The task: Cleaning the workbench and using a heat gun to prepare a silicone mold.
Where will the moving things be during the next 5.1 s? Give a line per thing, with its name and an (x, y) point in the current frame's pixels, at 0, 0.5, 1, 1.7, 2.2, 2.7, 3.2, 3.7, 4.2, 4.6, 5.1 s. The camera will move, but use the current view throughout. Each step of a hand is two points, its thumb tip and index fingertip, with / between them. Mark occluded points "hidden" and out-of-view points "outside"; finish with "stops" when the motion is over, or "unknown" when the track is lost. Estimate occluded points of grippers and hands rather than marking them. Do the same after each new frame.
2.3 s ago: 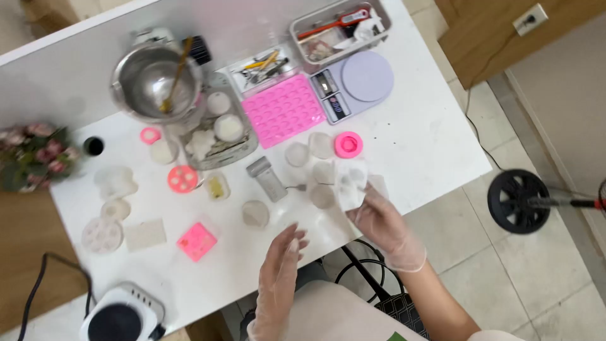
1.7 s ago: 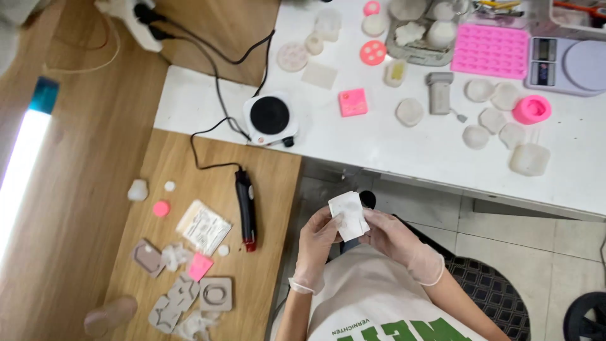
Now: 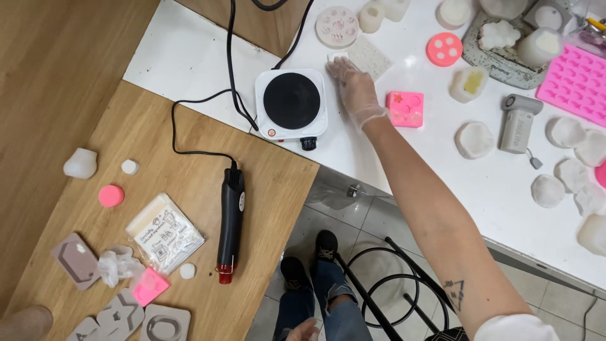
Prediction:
folded white tissue: (337, 60) (325, 68) (344, 130) (320, 161) (230, 139) (266, 245) (328, 276) (396, 317) (357, 270) (368, 275) hidden
clear plastic bag: (331, 197) (331, 197) (331, 197) (331, 197) (331, 197) (331, 197) (331, 197) (331, 197) (360, 260) stops
right hand: (336, 81)/(327, 65) (337, 85)/(322, 81) (359, 146)/(347, 136) (327, 176)/(317, 165) (236, 159)/(222, 147) (295, 249)/(266, 260) (332, 299)/(326, 286) (404, 324)/(409, 312) (364, 267)/(360, 265) (372, 273)/(373, 274) (374, 276)/(375, 277)

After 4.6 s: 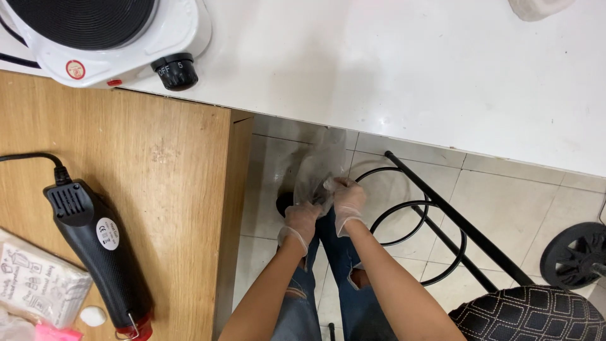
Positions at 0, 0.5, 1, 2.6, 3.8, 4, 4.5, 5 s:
clear plastic bag: (317, 172) (331, 166) (344, 167) hidden hidden hidden hidden hidden
left hand: (313, 214)/(315, 203) (314, 216)/(297, 198) (325, 219)/(308, 190) unknown
right hand: (334, 182)/(337, 181) (334, 188)/(337, 187) (343, 203)/(336, 196) outside outside unknown

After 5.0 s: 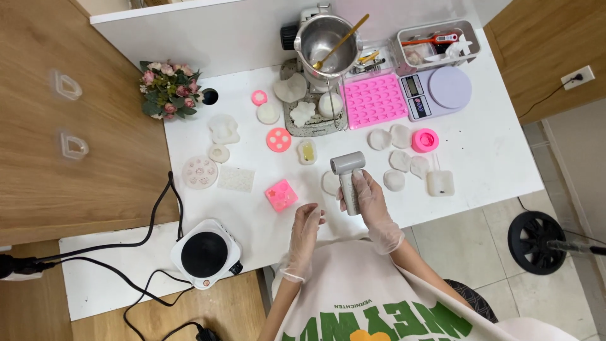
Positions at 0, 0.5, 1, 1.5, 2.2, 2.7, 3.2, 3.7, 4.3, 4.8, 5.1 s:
grey handheld blower: (348, 178) (350, 176) (398, 191) (388, 195) (385, 186) (336, 214) (329, 224) (339, 227) (348, 210) (346, 214) (349, 216)
translucent faceted round mold: (330, 183) (330, 183) (326, 172) (341, 151) (372, 179) stops
small square pink silicone mold: (281, 195) (281, 195) (281, 195) (281, 195) (281, 195) (281, 195) (280, 216) (281, 215) (285, 214) (295, 212) (304, 211)
left hand: (318, 211)/(317, 206) (337, 203)/(327, 200) (329, 184)/(310, 177) (349, 162)/(332, 151) (340, 182)/(336, 179) (284, 240)/(258, 225) (286, 237)/(258, 208) (286, 232)/(265, 209) (291, 230)/(271, 211) (301, 229)/(281, 208) (307, 226)/(289, 203)
right hand: (356, 173)/(347, 180) (363, 170)/(356, 172) (394, 188)/(399, 194) (390, 194)/(397, 197) (388, 173)/(390, 174) (333, 233)/(331, 212) (312, 247)/(311, 228) (321, 246)/(321, 230) (322, 227)/(327, 225) (322, 221)/(326, 226) (338, 211)/(327, 220)

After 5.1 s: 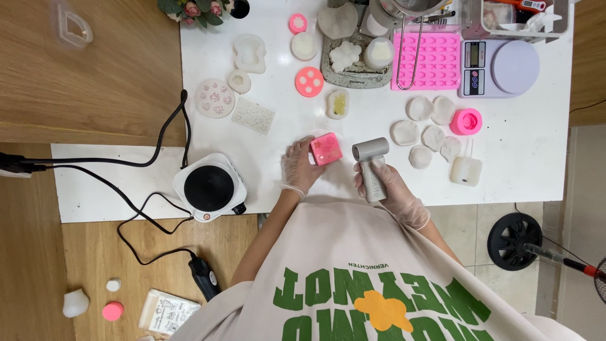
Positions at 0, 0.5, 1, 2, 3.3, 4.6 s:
grey handheld blower: (371, 164) (369, 164) (350, 160) (347, 160) (330, 140) (318, 134)
left hand: (328, 166)/(314, 137) (330, 168)/(315, 137) (330, 169)/(316, 137) (327, 168)/(299, 139) (326, 156)/(303, 126) (325, 157)/(304, 125)
right hand: (376, 159)/(360, 166) (360, 166)/(357, 168) (343, 180)/(348, 174) (340, 175)/(349, 160) (328, 149)/(328, 148) (318, 140)/(319, 139)

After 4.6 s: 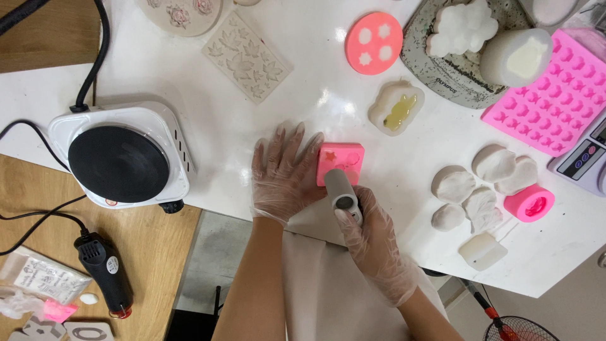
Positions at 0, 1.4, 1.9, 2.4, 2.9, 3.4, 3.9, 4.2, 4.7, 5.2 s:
grey handheld blower: (343, 193) (377, 189) (346, 224) (366, 216) (368, 197) (338, 190) (326, 203) (339, 200) (334, 198) (333, 196)
right hand: (338, 210)/(339, 198) (375, 205)/(362, 192) (347, 240)/(346, 223) (365, 232)/(361, 218) (367, 211)/(356, 215) (340, 204)/(331, 205) (326, 221)/(328, 199) (337, 219)/(336, 203) (333, 219)/(335, 195) (331, 217)/(332, 194)

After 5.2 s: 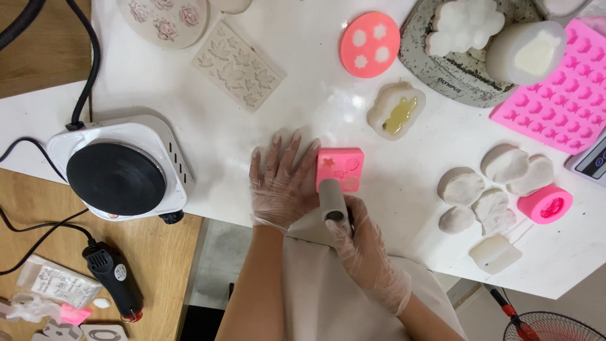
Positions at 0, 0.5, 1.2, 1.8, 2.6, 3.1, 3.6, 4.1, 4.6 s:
grey handheld blower: (333, 203) (342, 200) (350, 203) (345, 207) (351, 211) (345, 205) (345, 202) (339, 199) (350, 199)
left hand: (328, 180)/(315, 141) (333, 186)/(314, 142) (330, 184)/(314, 142) (332, 185)/(296, 138) (313, 196)/(284, 149) (347, 122)/(343, 117) (344, 117)/(344, 112) (346, 120)/(343, 113) (355, 118)/(353, 116)
right hand: (332, 226)/(333, 200) (341, 222)/(338, 202) (354, 221)/(340, 212) (347, 225)/(333, 212) (357, 228)/(342, 215) (344, 224)/(335, 220) (346, 223)/(337, 208) (336, 218)/(333, 199) (344, 218)/(344, 201)

